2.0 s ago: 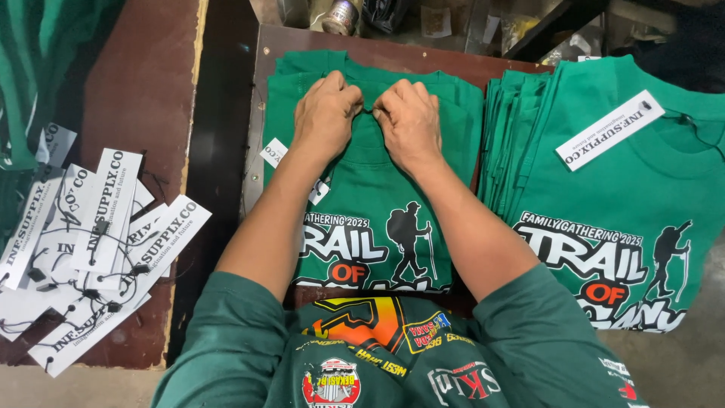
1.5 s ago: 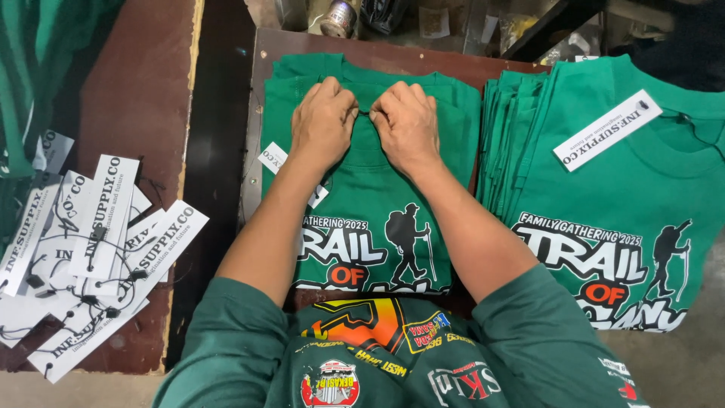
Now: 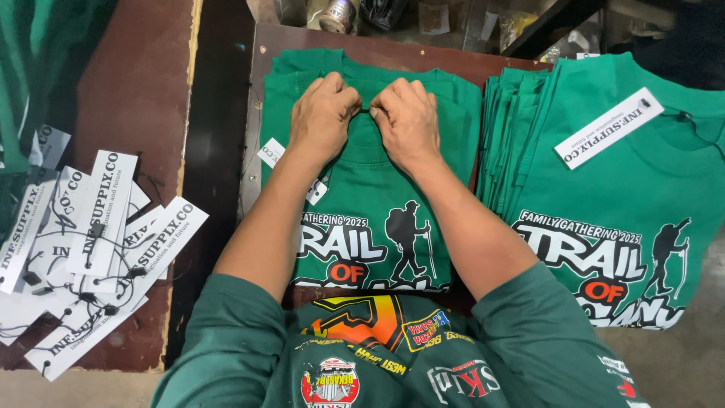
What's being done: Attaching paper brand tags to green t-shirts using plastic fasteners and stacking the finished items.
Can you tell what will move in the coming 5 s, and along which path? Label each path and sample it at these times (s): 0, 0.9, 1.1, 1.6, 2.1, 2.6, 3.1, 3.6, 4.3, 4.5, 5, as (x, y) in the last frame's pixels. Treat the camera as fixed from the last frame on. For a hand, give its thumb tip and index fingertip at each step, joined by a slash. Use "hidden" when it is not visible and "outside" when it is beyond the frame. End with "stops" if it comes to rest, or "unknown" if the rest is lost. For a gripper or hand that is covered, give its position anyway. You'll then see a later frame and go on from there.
right hand: (373, 109)/(378, 112) (384, 117)/(382, 107) (381, 110)/(386, 109) (380, 104)/(390, 110) (380, 108)/(391, 113) (395, 105)/(393, 105) (395, 105)/(391, 104) (394, 107)/(391, 104) (381, 111)/(389, 113) stops

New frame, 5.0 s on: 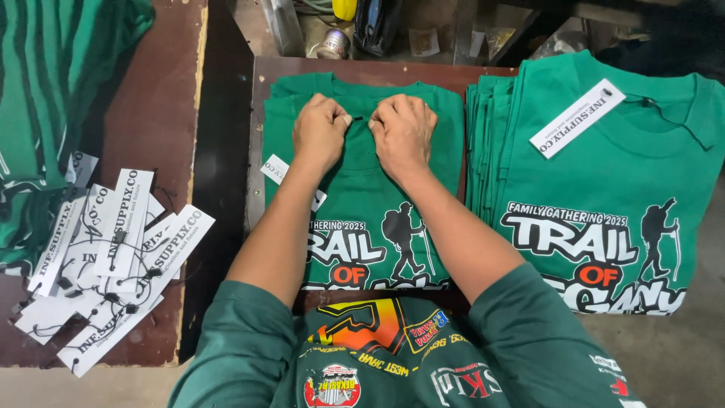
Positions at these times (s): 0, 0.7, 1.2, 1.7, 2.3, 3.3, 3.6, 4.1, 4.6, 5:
left hand: (346, 118)/(341, 122) (350, 115)/(347, 117) (350, 126)/(345, 119) (349, 119)/(347, 119) (351, 116)/(349, 119) (342, 104)/(348, 107) (346, 116)/(345, 116) (345, 118)/(343, 119) stops

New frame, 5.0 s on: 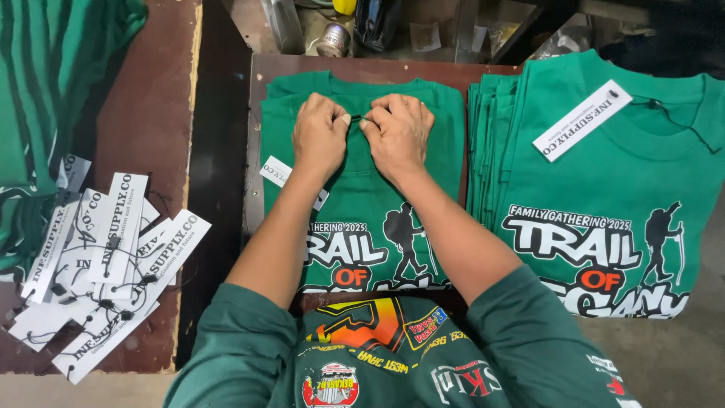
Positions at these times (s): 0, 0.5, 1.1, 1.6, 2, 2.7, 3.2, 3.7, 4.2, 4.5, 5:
left hand: (346, 118)/(339, 122) (348, 115)/(342, 122) (345, 118)/(343, 120) (345, 115)/(340, 120) (350, 116)/(344, 122) (353, 115)/(353, 117) (340, 106)/(346, 107) (347, 118)/(344, 118) (355, 121)/(350, 122) stops

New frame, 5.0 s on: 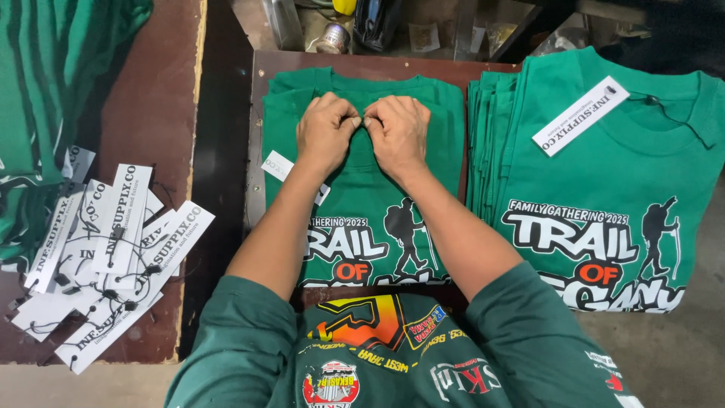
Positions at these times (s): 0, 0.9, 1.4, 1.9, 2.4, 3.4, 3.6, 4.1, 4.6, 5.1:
white paper brand tag with black cord: (296, 178) (295, 177) (298, 176) (342, 143) (334, 157) (354, 160) stops
left hand: (357, 119)/(353, 120) (358, 120)/(353, 120) (344, 104)/(349, 107) (348, 103)/(353, 97) (360, 106)/(358, 104) (419, 297)/(429, 250) (404, 289)/(415, 259) (404, 285)/(412, 262) (382, 252)/(390, 243) (408, 270)/(406, 252)
right hand: (366, 119)/(368, 121) (367, 119)/(367, 119) (392, 106)/(389, 105) (515, 98)/(515, 103) (504, 146)/(499, 151) (526, 149)/(511, 142) (530, 173)/(520, 164) (416, 168)/(421, 161) (460, 193)/(456, 184) (468, 208)/(457, 178)

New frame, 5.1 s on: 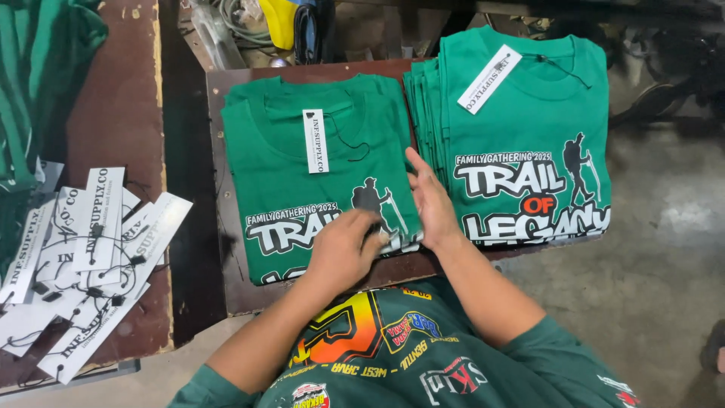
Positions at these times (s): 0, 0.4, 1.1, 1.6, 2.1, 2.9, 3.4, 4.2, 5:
folded green printed t-shirt: (322, 178) (322, 178) (322, 178) (322, 178) (322, 178) (321, 177) (330, 164) (540, 145) (532, 139)
white paper brand tag with black cord: (316, 141) (316, 141) (313, 142) (312, 141) (313, 141) (313, 141) (308, 130) (529, 43) (520, 47)
left hand: (384, 236)/(379, 221) (362, 159)/(355, 157) (366, 146)/(357, 148) (402, 119)/(397, 119) (397, 167)/(381, 171) (359, 258)/(360, 229) (282, 270)/(297, 231) (512, 206)/(535, 184) (474, 179)/(446, 189)
right hand: (424, 172)/(410, 151) (430, 172)/(417, 154) (418, 174)/(412, 150) (397, 176)/(397, 152) (389, 168)/(394, 132) (370, 149)/(375, 114) (377, 122)/(376, 75) (604, 114)/(626, 71) (593, 120)/(611, 80)

